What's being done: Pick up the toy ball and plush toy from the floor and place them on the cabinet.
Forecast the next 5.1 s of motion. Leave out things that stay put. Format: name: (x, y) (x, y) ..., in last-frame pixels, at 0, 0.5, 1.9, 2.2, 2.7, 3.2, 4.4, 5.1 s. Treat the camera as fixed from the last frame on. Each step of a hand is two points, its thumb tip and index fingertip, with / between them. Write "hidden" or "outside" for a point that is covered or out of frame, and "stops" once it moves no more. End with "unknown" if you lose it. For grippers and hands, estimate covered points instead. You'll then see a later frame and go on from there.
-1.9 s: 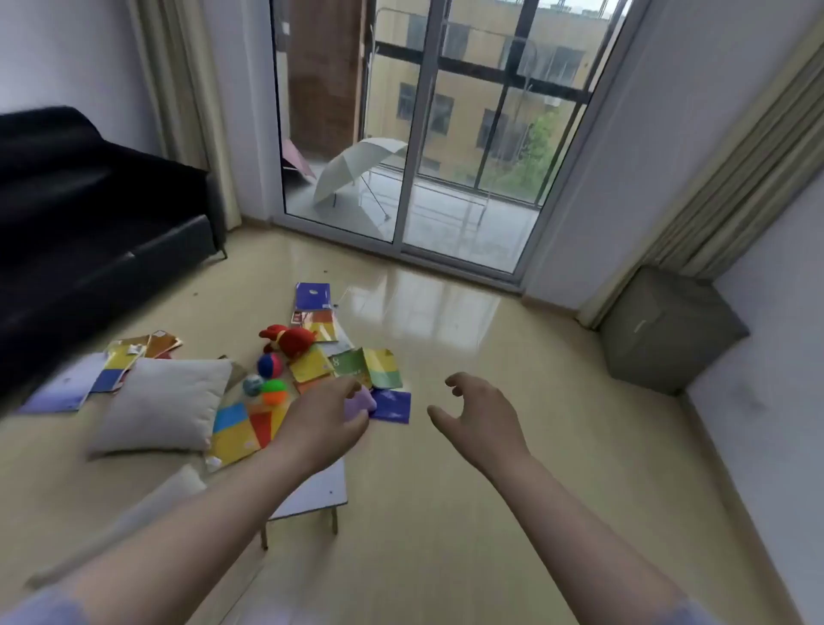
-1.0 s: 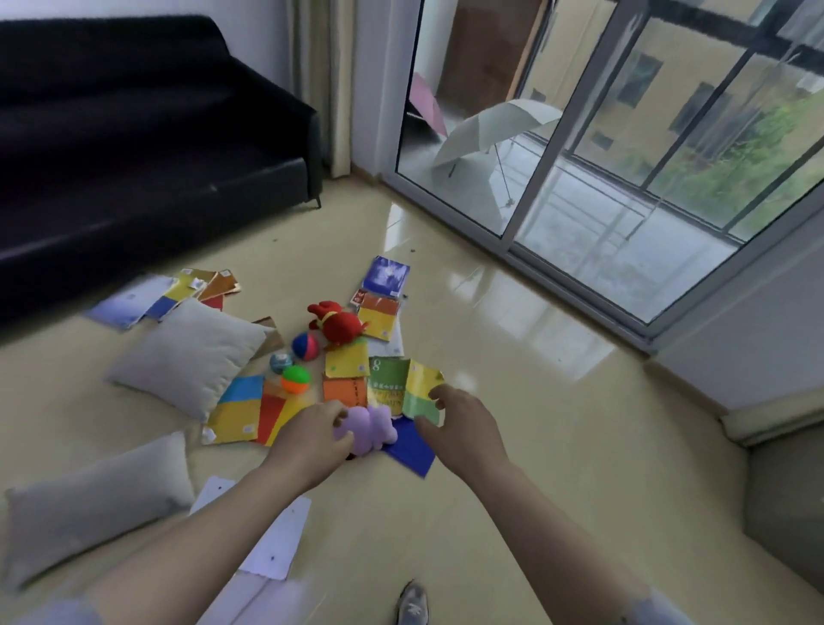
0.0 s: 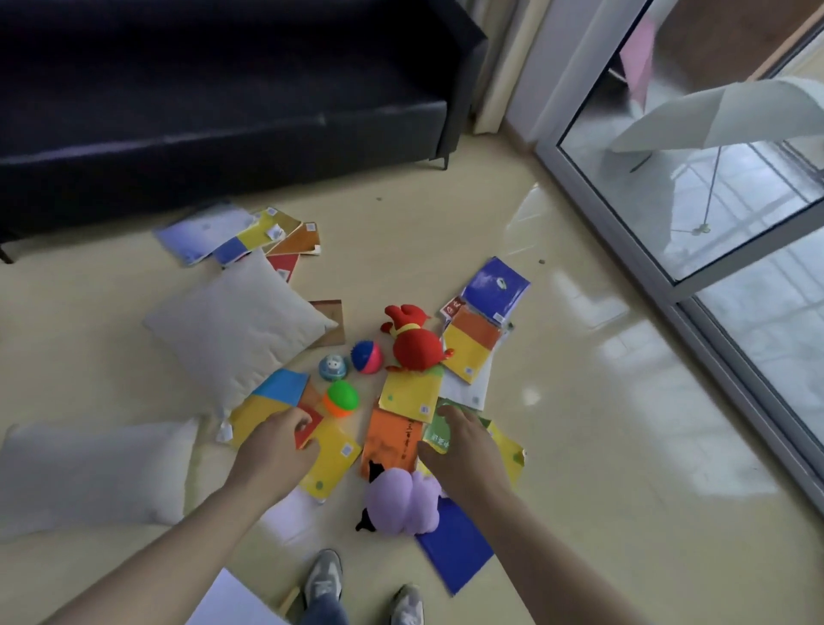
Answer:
green and orange spiky ball: (341, 399) (341, 399) (351, 393) (418, 351) outside hidden outside outside
blue and pink spiky ball: (367, 357) (367, 357) (411, 385) (521, 383) outside hidden hidden outside
left hand: (313, 437)/(308, 427) (347, 411)/(334, 396) (369, 404)/(337, 377) (431, 375)/(401, 322) outside unknown
right hand: (420, 436)/(436, 405) (378, 382)/(387, 360) (403, 396)/(423, 366) (509, 393)/(552, 360) outside unknown

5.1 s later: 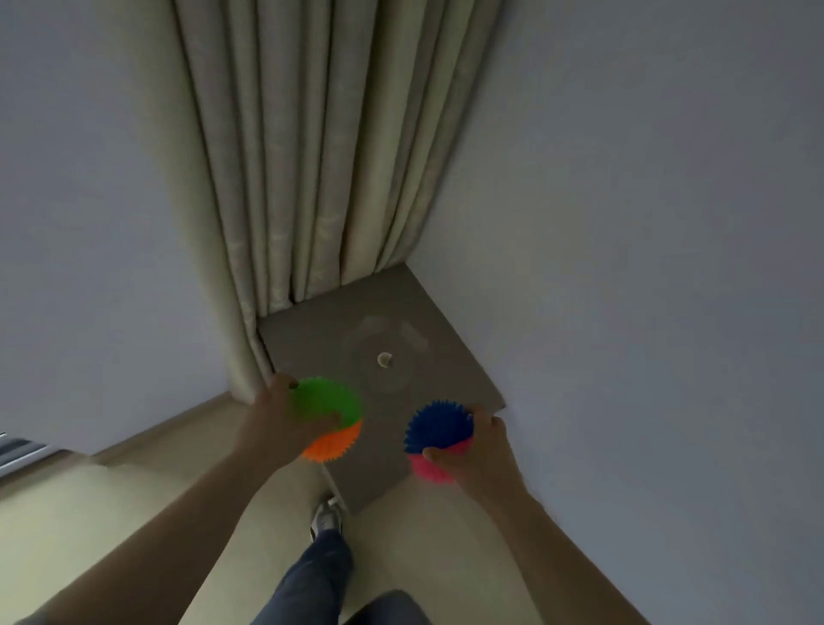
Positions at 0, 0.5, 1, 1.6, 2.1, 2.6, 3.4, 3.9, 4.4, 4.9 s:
green and orange spiky ball: (326, 417) (351, 358) (363, 346) (378, 336) (380, 328) (388, 331) hidden hidden hidden hidden
blue and pink spiky ball: (440, 441) (412, 357) (410, 357) (413, 355) (419, 343) hidden hidden hidden hidden hidden
left hand: (345, 416)/(299, 388) (365, 366)/(322, 348) (374, 352)/(335, 340) (383, 338)/(351, 331) (378, 338)/(357, 328) (339, 361)/(321, 352) unknown
right hand: (428, 456)/(457, 414) (404, 365)/(419, 337) (403, 373)/(411, 340) (407, 364)/(415, 334) (412, 344)/(423, 314) (382, 340)/(382, 310) unknown

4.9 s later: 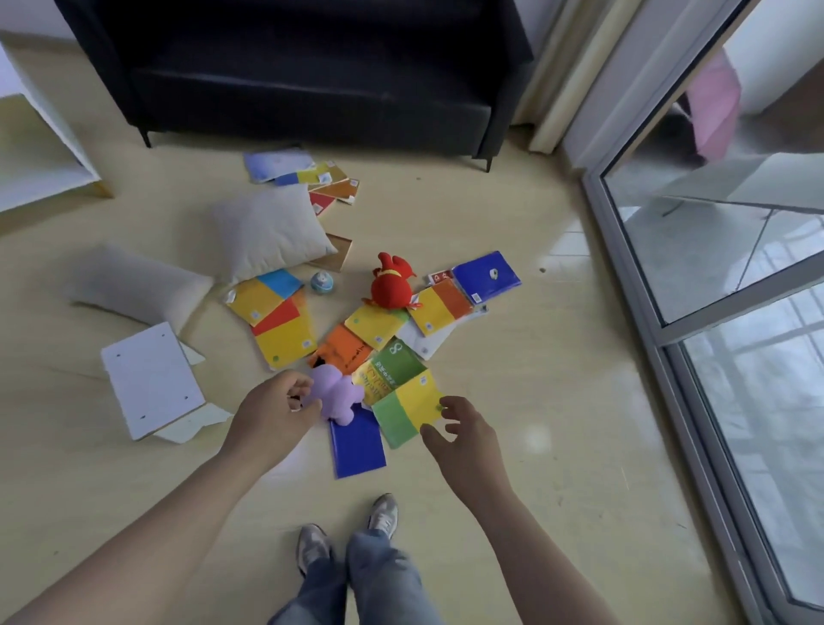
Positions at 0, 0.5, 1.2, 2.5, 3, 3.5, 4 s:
purple plush toy: (335, 392) (335, 392) (335, 392) (326, 406) (322, 413) (332, 387) (336, 350)
left hand: (316, 400)/(311, 385) (330, 327)/(322, 315) (337, 357)/(333, 347) (348, 390)/(344, 386) (347, 390)/(340, 392) (335, 379)/(340, 376) (336, 332)/(339, 329)
right hand: (424, 423)/(441, 396) (416, 332)/(426, 314) (378, 347)/(386, 338) (369, 348)/(376, 336) (377, 352)/(384, 342) (376, 349)/(383, 338) (377, 312)/(392, 296)

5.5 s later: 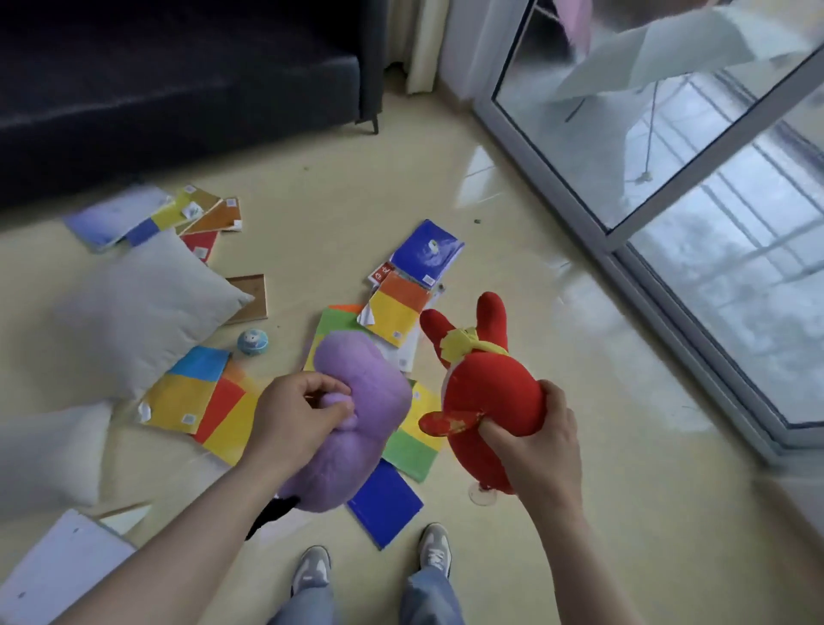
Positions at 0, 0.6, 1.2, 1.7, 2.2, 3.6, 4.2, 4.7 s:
purple plush toy: (348, 419) hidden hidden hidden hidden outside outside outside
red plush rabbit: (487, 402) hidden hidden hidden hidden outside outside outside
left hand: (349, 405)/(351, 395) outside unknown
right hand: (486, 418)/(530, 376) outside unknown

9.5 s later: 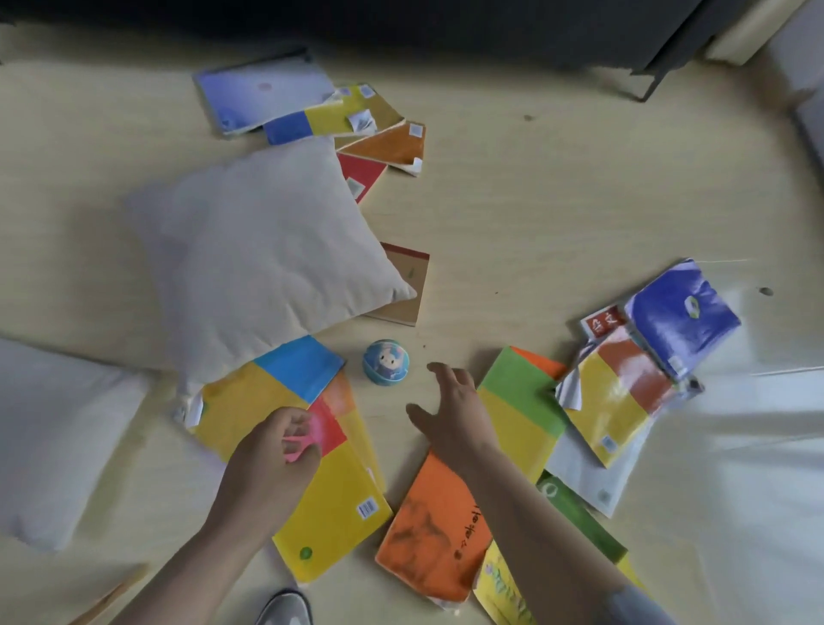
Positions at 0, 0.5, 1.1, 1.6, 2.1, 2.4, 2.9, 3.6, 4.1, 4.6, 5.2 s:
light blue cartoon ball: (385, 362) (382, 359) (410, 410) hidden hidden hidden hidden hidden hidden hidden hidden
left hand: (316, 443)/(319, 417) (313, 403)/(314, 385) (304, 441)/(304, 417) unknown
right hand: (409, 402)/(429, 360) (366, 373)/(393, 340) (388, 428)/(430, 381) unknown

